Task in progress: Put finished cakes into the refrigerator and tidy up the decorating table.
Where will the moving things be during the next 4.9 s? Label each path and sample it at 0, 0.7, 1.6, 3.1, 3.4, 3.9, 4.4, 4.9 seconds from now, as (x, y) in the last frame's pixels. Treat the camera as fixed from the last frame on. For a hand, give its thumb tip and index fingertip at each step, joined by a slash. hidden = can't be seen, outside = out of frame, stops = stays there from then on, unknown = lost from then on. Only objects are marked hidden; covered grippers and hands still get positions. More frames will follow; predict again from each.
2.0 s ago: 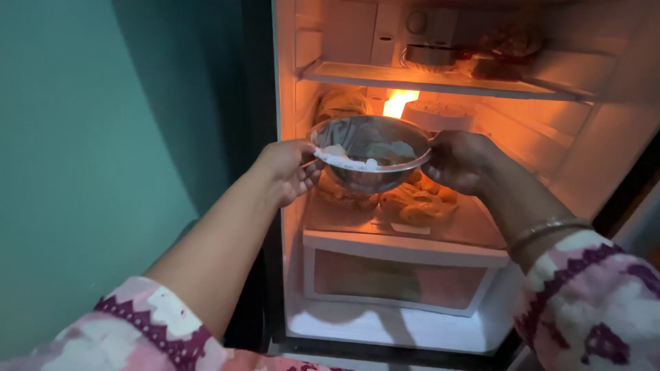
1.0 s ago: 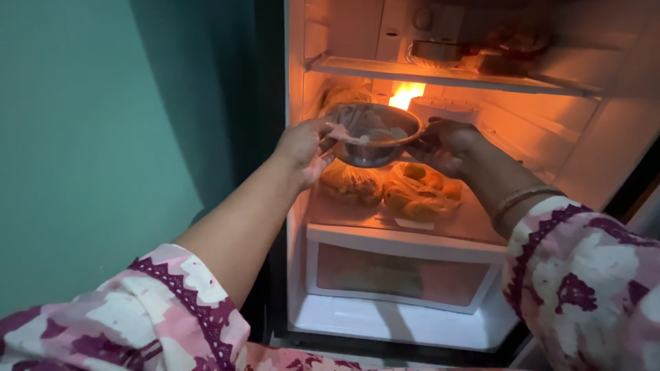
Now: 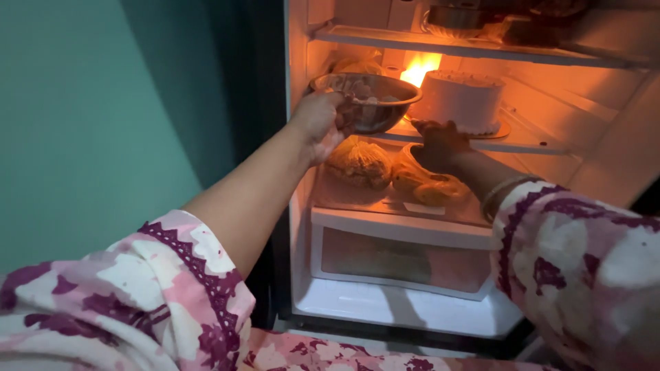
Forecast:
small steel bowl with cream: (366, 101) (376, 104) (382, 105) (428, 106) (416, 100) (413, 97) stops
pink cake on round board: (462, 102) (468, 102) (487, 99) (500, 104) stops
left hand: (347, 94)/(356, 86) (350, 94)/(362, 85) (354, 91)/(368, 86) (388, 104)/(395, 103) (392, 102)/(397, 99) (382, 109)/(384, 104) (383, 114)/(388, 115) (398, 128)/(405, 132)
right hand: (414, 150)/(416, 119) (428, 152)/(423, 137) (438, 146)/(453, 120) (424, 114)/(452, 90) (424, 117)/(445, 93) (430, 111)/(450, 93) (440, 129)/(446, 120) (456, 139)/(453, 131)

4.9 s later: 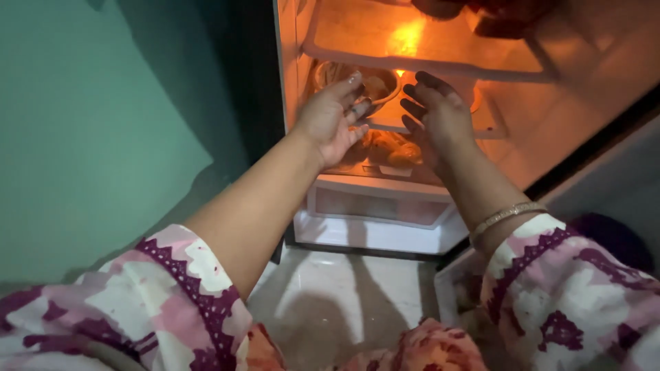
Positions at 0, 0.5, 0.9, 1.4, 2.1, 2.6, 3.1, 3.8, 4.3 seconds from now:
left hand: (354, 76)/(363, 76) (372, 83)/(377, 87) (472, 81)/(467, 79) outside unknown
right hand: (421, 89)/(418, 75) (462, 93)/(451, 81) (631, 111)/(608, 83) outside unknown

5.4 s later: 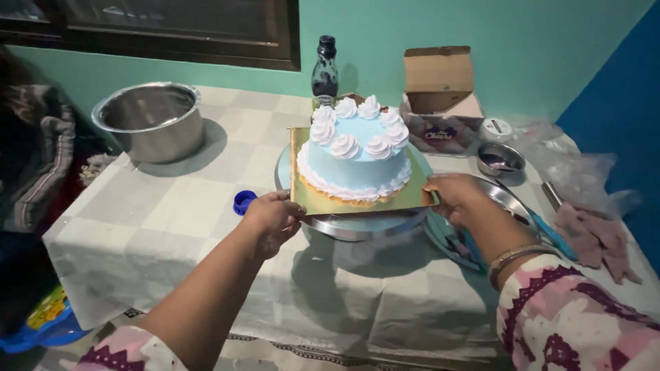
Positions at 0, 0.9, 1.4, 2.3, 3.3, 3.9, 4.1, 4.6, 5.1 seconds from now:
blue cake on square gold board: (355, 155) (360, 143) (356, 131) (127, 164) hidden hidden hidden hidden hidden
left hand: (302, 211)/(301, 198) (308, 206)/(305, 187) (297, 203)/(301, 174) (30, 313)/(29, 246) unknown
right hand: (425, 184)/(424, 181) (433, 170)/(428, 165) (434, 164)/(419, 152) (251, 181)/(213, 157) unknown

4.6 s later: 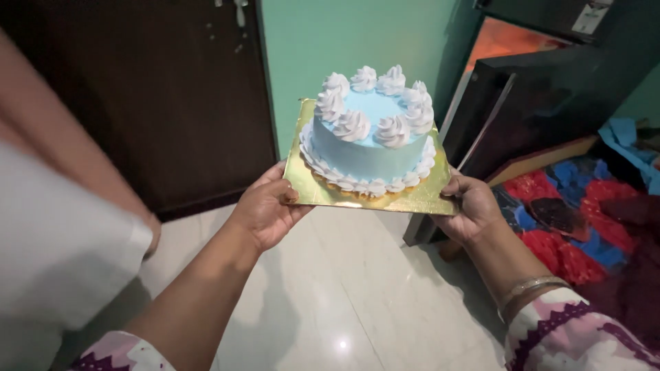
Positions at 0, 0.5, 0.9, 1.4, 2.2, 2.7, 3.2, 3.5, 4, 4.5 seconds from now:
blue cake on square gold board: (370, 136) (365, 108) (353, 58) (374, 45) (404, 39) (406, 50) (400, 53) (406, 19) (405, 20) (413, 19)
left hand: (294, 191)/(306, 159) (294, 149)/(309, 124) (290, 93)/(301, 76) (318, 68)/(332, 57) (357, 52)/(369, 43) (365, 64)/(375, 56) (365, 60)/(371, 56) (372, 25)/(374, 26) (377, 23)/(378, 24) (392, 25)/(396, 20)
right hand: (447, 187)/(420, 149) (427, 158)/(410, 129) (406, 101)/(393, 81) (410, 82)/(408, 66) (424, 73)/(429, 63) (429, 78)/(428, 67) (425, 79)/(425, 73) (434, 42)/(434, 34) (427, 44)/(427, 37) (431, 36)/(431, 29)

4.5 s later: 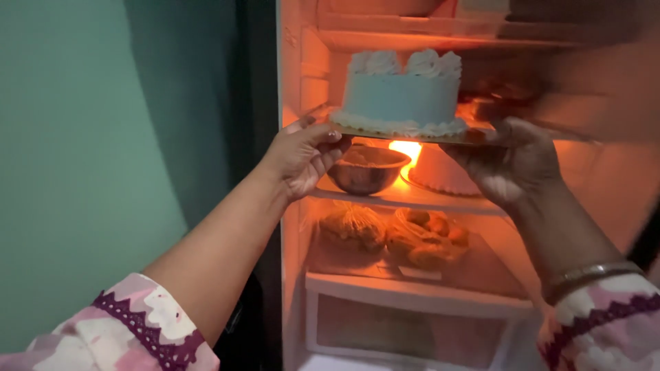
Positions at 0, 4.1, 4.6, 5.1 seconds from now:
blue cake on square gold board: (401, 96) (359, 50) (365, 30) (359, 35)
left hand: (336, 129)/(336, 116) (319, 76)/(288, 65) (328, 57)/(294, 49) (323, 63)/(287, 55)

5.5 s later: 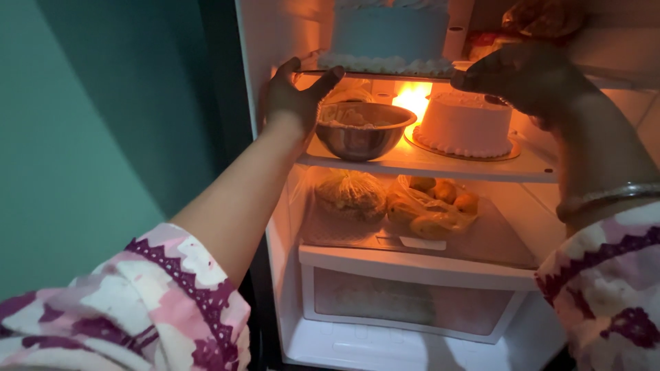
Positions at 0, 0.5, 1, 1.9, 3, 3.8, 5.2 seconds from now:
blue cake on square gold board: (389, 35) (398, 40) (388, 41) (380, 49) (395, 78) (397, 81) (357, 83)
left hand: (341, 73)/(302, 60) (353, 74)/(318, 69) (348, 71)/(335, 82) (335, 91)/(297, 72) (361, 107)/(329, 86) (362, 112)/(344, 87) (315, 158)/(304, 111)
right hand: (461, 85)/(470, 80) (471, 98)/(471, 85) (456, 96)/(466, 91) (449, 98)/(462, 87) (459, 111)/(473, 96) (462, 123)/(474, 95) (434, 164)/(441, 116)

